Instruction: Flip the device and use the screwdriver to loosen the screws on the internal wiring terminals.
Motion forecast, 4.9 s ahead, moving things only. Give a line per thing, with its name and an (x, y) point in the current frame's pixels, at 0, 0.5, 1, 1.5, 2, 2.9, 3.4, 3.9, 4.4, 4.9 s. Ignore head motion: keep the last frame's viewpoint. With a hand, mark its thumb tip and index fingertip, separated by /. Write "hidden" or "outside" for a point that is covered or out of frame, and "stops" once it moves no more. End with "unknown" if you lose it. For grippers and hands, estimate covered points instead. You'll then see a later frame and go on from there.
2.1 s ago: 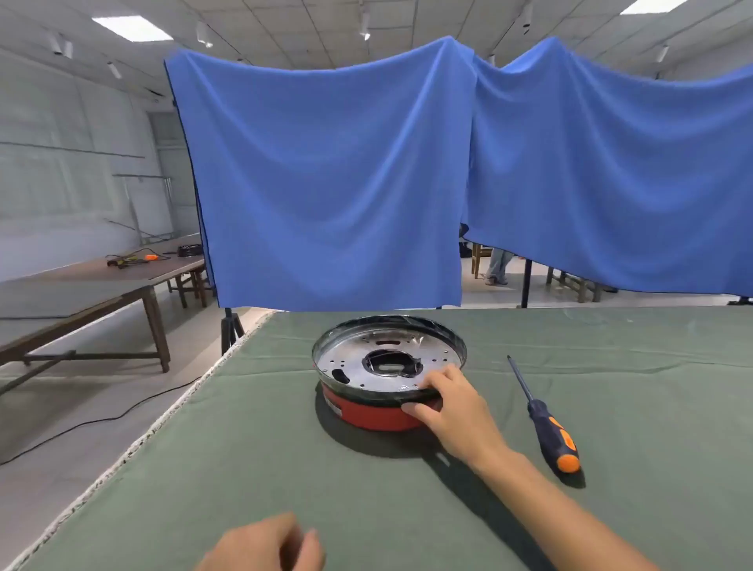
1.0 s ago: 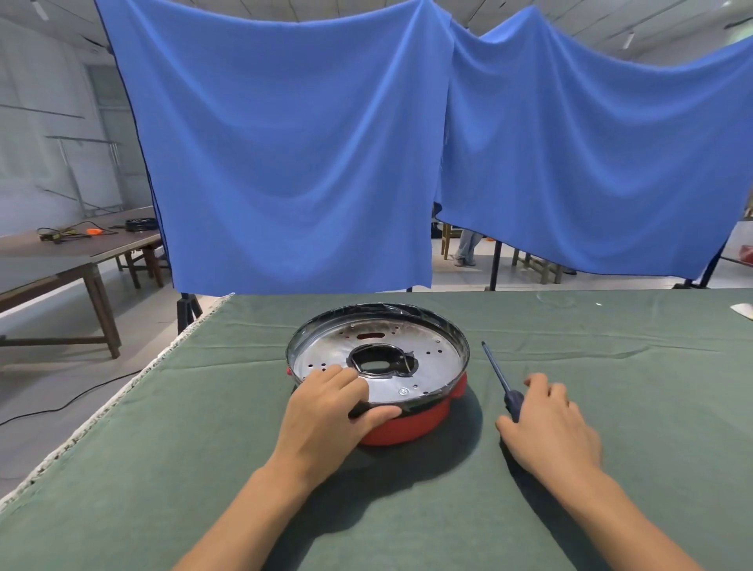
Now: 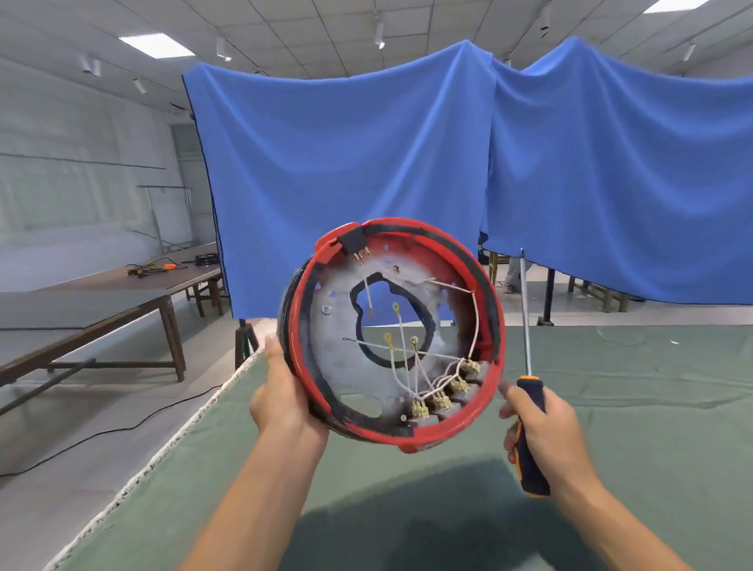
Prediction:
round red and black appliance base: (393, 334) (436, 411) (439, 437) (365, 439) (354, 439) (379, 444) (377, 444) (377, 440) (377, 440) (377, 447)
screwdriver with navy and orange handle: (529, 383) (542, 422) (537, 426) (532, 403) (508, 377) (507, 321) (500, 299) (511, 303) (488, 293) (499, 296)
left hand: (281, 324)/(301, 341) (323, 392)/(351, 406) (381, 398)/(385, 396) (409, 420)/(400, 443) (413, 406)/(406, 425) (411, 373)/(425, 376) (426, 379)/(432, 361) (444, 362)/(440, 371) (441, 390)/(443, 390) (437, 388)/(440, 392)
right hand: (498, 382)/(504, 405) (507, 392)/(502, 421) (501, 397)/(517, 448) (530, 407)/(522, 386) (506, 403)/(488, 368) (501, 300)/(500, 320) (494, 270)/(496, 293) (498, 278)/(504, 291) (482, 278)/(481, 287) (495, 267)/(499, 273)

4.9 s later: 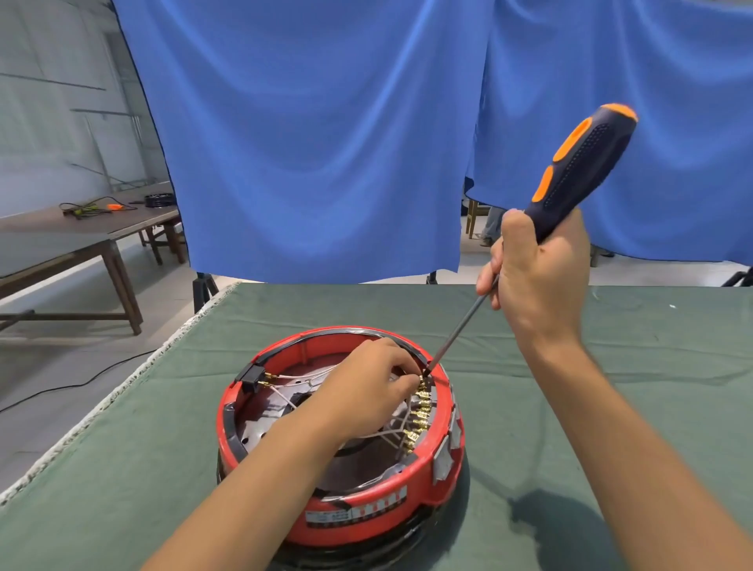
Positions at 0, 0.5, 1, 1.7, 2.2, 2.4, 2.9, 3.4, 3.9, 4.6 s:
screwdriver with navy and orange handle: (518, 257) (464, 234) (528, 271) (506, 253) (526, 265) (503, 250) (541, 269) (533, 257) (535, 265) (533, 253)
left hand: (418, 370)/(422, 373) (416, 369)/(421, 373) (418, 368)/(423, 373) (416, 371)/(421, 378) (385, 354)/(393, 350) (393, 367)/(389, 396) (408, 375)/(410, 385) (422, 380)/(425, 393) stops
right hand: (512, 213)/(518, 223) (452, 202)/(464, 207) (531, 239)/(531, 242) (502, 222)/(501, 219) (527, 236)/(525, 240) (499, 216)/(501, 216) (551, 235)/(554, 240) (528, 222)/(535, 232) (537, 229)/(538, 231) (527, 217)/(534, 225)

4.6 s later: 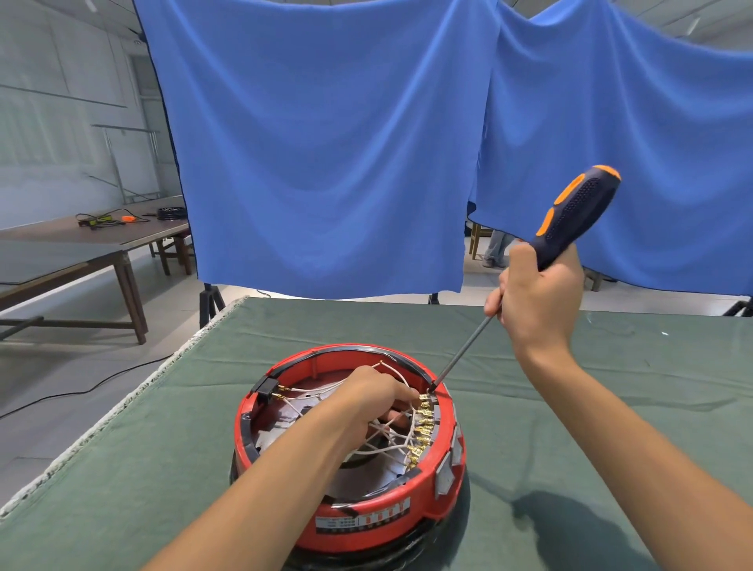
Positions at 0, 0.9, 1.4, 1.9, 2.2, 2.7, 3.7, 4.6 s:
screwdriver with navy and orange handle: (521, 280) (489, 271) (504, 302) (511, 284) (504, 276) (499, 276) (478, 273) (502, 279)
left hand: (417, 395)/(420, 403) (418, 394)/(418, 402) (413, 394)/(412, 400) (418, 386)/(410, 394) (419, 390)/(403, 391) (419, 388)/(401, 391) (419, 389)/(409, 394) (419, 390)/(409, 395)
right hand: (517, 248)/(522, 255) (481, 238)/(487, 242) (501, 270)/(505, 278) (504, 249)/(510, 260) (494, 241)/(506, 253) (493, 244)/(497, 250) (468, 239)/(477, 242) (497, 247)/(500, 244)

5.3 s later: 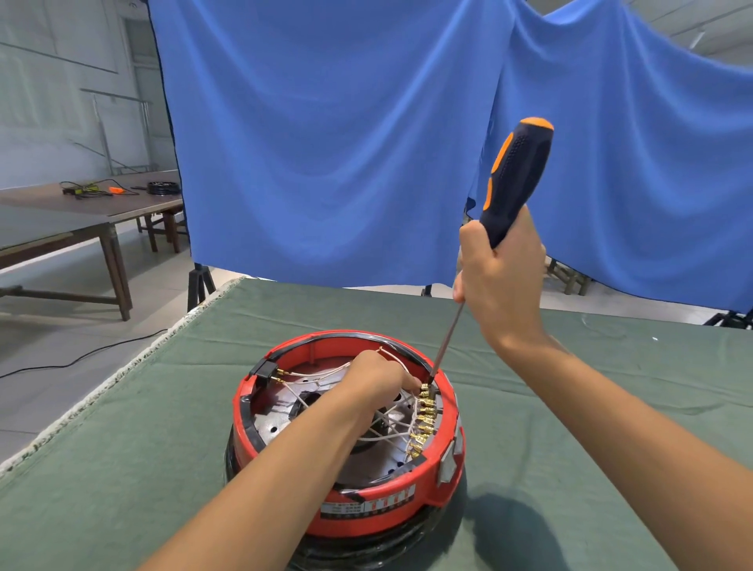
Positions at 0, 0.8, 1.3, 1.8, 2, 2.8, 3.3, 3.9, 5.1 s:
screwdriver with navy and orange handle: (484, 255) (517, 276) (514, 267) (522, 278) (530, 293) (556, 304) (532, 289) (545, 277) (570, 322)
left hand: (421, 380)/(412, 387) (419, 381)/(416, 388) (418, 383)/(417, 389) (416, 384)/(417, 390) (414, 384)/(415, 390) (398, 367)/(406, 359) (432, 408)/(426, 408) (416, 384)/(424, 397) (419, 381)/(427, 392)
right hand: (473, 224)/(486, 229) (519, 242)/(522, 244) (511, 233)/(516, 235) (524, 245)/(528, 246) (537, 260)/(540, 264) (563, 272)/(569, 280) (529, 256)/(536, 265) (542, 240)/(552, 254) (579, 298)/(585, 304)

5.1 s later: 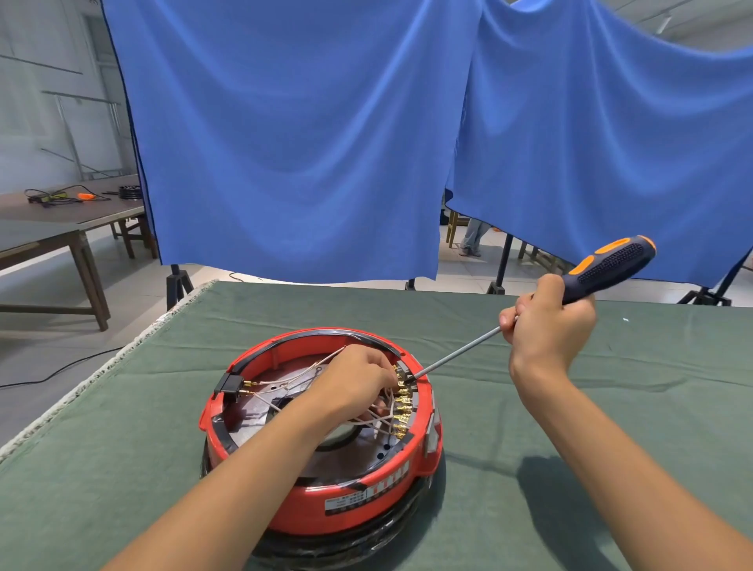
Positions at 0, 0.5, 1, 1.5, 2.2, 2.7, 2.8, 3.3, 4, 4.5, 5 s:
screwdriver with navy and orange handle: (533, 308) (529, 300) (527, 293) (530, 300) (531, 296) (541, 320) (517, 334) (542, 309) (533, 293) (541, 309) (538, 298)
left hand: (389, 376)/(396, 386) (389, 376)/(396, 387) (395, 391)/(401, 383) (410, 399)/(404, 401) (413, 398)/(405, 401) (413, 399)/(405, 398) (414, 400)/(404, 399) (403, 392)/(408, 397) stops
right hand: (541, 284)/(545, 290) (536, 273)/(541, 273) (531, 266)/(537, 270) (536, 273)/(542, 276) (535, 270)/(542, 272) (545, 298)/(550, 307) (519, 311)/(524, 321) (545, 281)/(550, 291) (537, 264)/(545, 273) (548, 283)/(556, 290) (539, 272)/(548, 279)

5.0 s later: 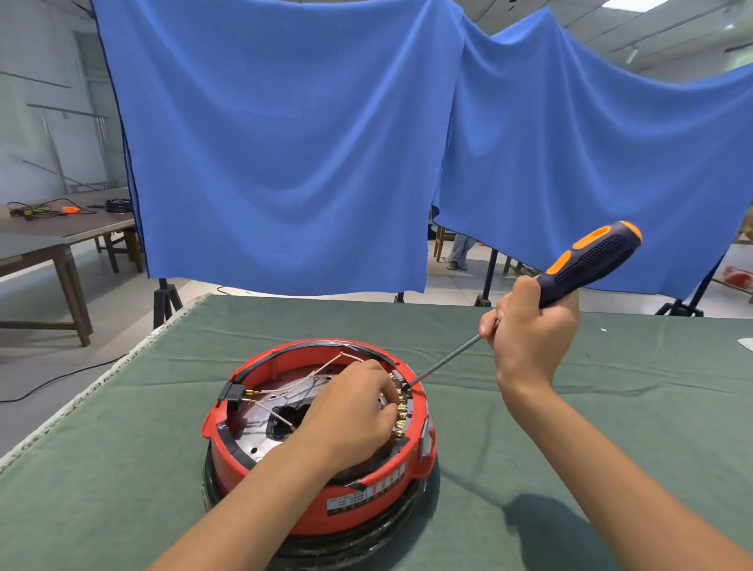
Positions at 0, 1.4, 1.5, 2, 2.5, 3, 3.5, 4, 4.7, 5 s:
screwdriver with navy and orange handle: (519, 307) (520, 308) (511, 299) (514, 309) (517, 310) (522, 303) (501, 290) (504, 301) (507, 301) (499, 290)
right hand: (520, 284)/(527, 291) (521, 282)/(528, 289) (509, 273)/(517, 285) (519, 283)/(524, 286) (517, 286)/(523, 290) (525, 272)/(532, 284) (498, 259)/(507, 267) (508, 274)/(512, 279) (511, 275)/(516, 283) (498, 261)/(505, 268)

